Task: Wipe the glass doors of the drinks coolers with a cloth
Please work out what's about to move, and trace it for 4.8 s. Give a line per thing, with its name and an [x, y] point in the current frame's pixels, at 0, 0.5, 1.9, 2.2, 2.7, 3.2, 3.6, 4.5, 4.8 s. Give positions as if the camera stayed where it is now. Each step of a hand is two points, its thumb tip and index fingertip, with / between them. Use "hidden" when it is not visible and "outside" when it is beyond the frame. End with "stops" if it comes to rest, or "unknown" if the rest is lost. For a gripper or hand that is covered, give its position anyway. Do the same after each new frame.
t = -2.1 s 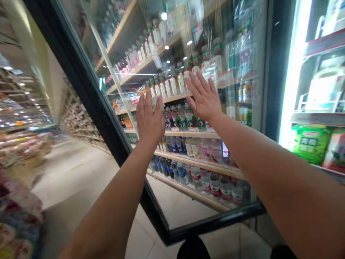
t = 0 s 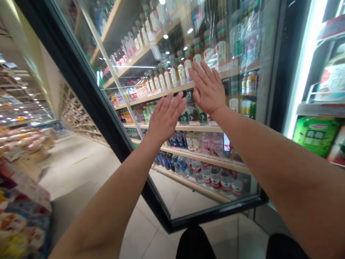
crumpled grey-white cloth: [174, 106] [163, 89] [166, 98] [168, 85] [161, 81] [153, 97] [149, 88] [155, 84] [154, 83]
left hand: [175, 113]/[187, 98] [172, 103]/[176, 83] [147, 109]/[137, 85] [148, 111]/[139, 87] [145, 110]/[139, 88] [145, 110]/[140, 86] [144, 111]/[140, 87] [146, 107]/[138, 88] [146, 107]/[139, 86]
right hand: [196, 88]/[187, 70] [195, 88]/[188, 69] [168, 111]/[160, 101] [175, 97]/[160, 80] [168, 94]/[156, 72] [162, 102]/[144, 92] [154, 99]/[142, 86] [161, 92]/[150, 76] [157, 93]/[150, 71]

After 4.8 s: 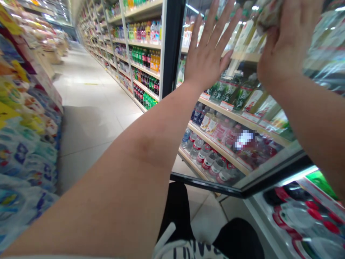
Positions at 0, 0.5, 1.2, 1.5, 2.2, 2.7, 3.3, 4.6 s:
crumpled grey-white cloth: [272, 14] [254, 34] [262, 30] [262, 33] [255, 49] [260, 46] [268, 39] [285, 20]
left hand: [226, 50]/[243, 10] [222, 54]/[241, 11] [221, 53]/[242, 11] [223, 53]/[243, 13] [223, 54]/[248, 13] [220, 56]/[242, 13] stops
right hand: [266, 33]/outside [254, 46]/[249, 24] [260, 43]/[259, 17] [259, 46]/[258, 21] [251, 59]/[248, 37] [257, 60]/[251, 39] [259, 58]/[256, 35] [276, 43]/[279, 13]

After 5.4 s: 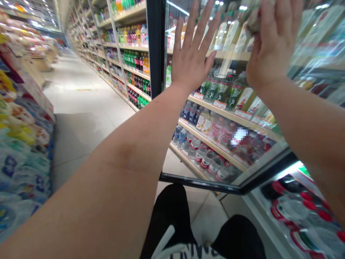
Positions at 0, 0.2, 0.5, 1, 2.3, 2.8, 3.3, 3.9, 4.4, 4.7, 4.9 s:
crumpled grey-white cloth: [260, 19] [244, 36] [239, 43] [256, 26] hidden hidden [284, 24] [282, 32] [274, 42] [258, 54] [253, 59]
right hand: [255, 36]/[259, 5] [241, 51]/[238, 27] [237, 57]/[231, 36] [248, 47]/[247, 23] outside unknown

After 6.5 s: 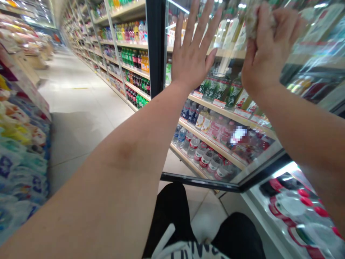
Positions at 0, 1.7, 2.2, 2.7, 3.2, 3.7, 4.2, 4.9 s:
crumpled grey-white cloth: [260, 20] hidden hidden [243, 50] [235, 50] [250, 44] [234, 58] [247, 46]
left hand: [208, 53]/[222, 11] [204, 52]/[214, 20] [198, 52]/[201, 27] [197, 52]/[203, 26] [205, 51]/[207, 23] [204, 51]/[209, 22] [206, 51]/[210, 21] [203, 52]/[210, 18]

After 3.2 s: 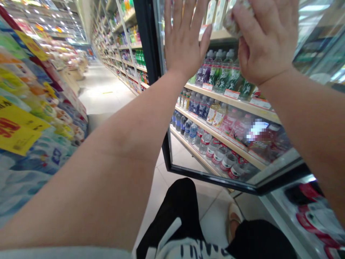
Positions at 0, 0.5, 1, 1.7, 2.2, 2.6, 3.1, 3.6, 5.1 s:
crumpled grey-white cloth: [238, 18] [260, 4] [238, 29] [255, 9] [241, 24] [241, 28] [271, 6] [237, 39] [228, 54]
right hand: [248, 36]/outside [257, 28]/outside [240, 48]/[235, 15] [249, 40]/outside [245, 45]/[241, 10] [242, 49]/[239, 13] [254, 42]/outside [237, 61]/[232, 30] [230, 71]/[221, 48]

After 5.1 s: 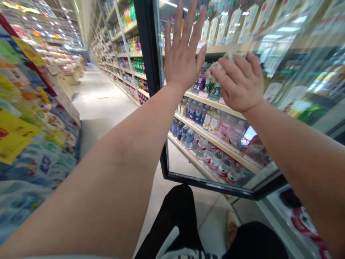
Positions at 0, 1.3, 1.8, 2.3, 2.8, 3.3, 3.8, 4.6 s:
crumpled grey-white cloth: [221, 69] [219, 77] [256, 29] [235, 48] outside [235, 50] [258, 20] [262, 22]
left hand: [198, 50]/[204, 10] [203, 49]/[207, 11] [206, 49]/[214, 6] [209, 47]/[212, 3] [208, 48]/[210, 5] stops
right hand: [223, 83]/[215, 64] [213, 97]/[204, 85] [243, 59]/[240, 30] [238, 61]/[224, 42] [258, 37]/[254, 2] [239, 60]/[224, 42] [249, 51]/[238, 28] [252, 51]/[243, 27]

